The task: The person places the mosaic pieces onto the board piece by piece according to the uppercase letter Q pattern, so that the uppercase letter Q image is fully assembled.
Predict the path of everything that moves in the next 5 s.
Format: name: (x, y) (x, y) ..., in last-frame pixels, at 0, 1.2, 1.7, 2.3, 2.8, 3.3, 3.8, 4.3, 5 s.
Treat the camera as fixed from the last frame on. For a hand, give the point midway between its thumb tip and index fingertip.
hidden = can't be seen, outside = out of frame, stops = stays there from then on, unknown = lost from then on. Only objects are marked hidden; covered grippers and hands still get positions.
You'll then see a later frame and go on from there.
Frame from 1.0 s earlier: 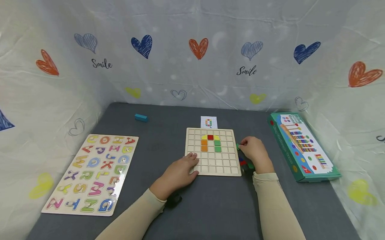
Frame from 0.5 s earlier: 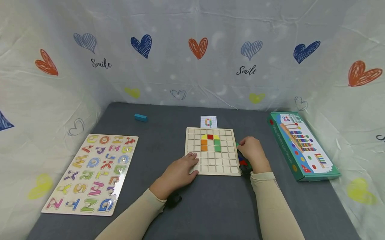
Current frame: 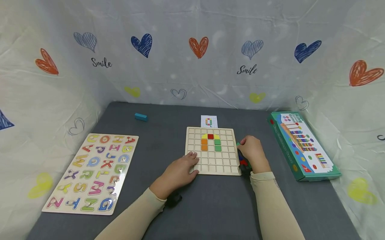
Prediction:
green quarter-circle mosaic piece: (238, 145) (205, 153) stops
red square mosaic piece: (243, 163) (243, 163) (243, 163) (243, 163) (243, 163) (243, 163) (242, 162) (242, 161) (239, 154)
right hand: (238, 146) (204, 152) (202, 153) (203, 155) (203, 155) (233, 141) (245, 164) (243, 165) (239, 155)

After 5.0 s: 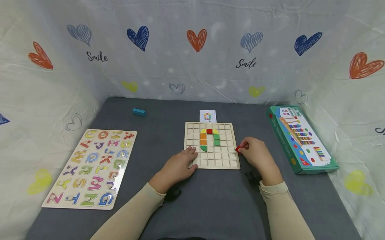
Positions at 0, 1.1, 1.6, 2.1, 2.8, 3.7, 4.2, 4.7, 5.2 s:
red square mosaic piece: (238, 149) (210, 149) stops
green quarter-circle mosaic piece: (250, 160) (250, 160) (250, 160) (250, 160) (248, 160) (219, 148) stops
right hand: (238, 150) (210, 148) (212, 146) (247, 146) (247, 162) (218, 146) (216, 147) (217, 146) (243, 144)

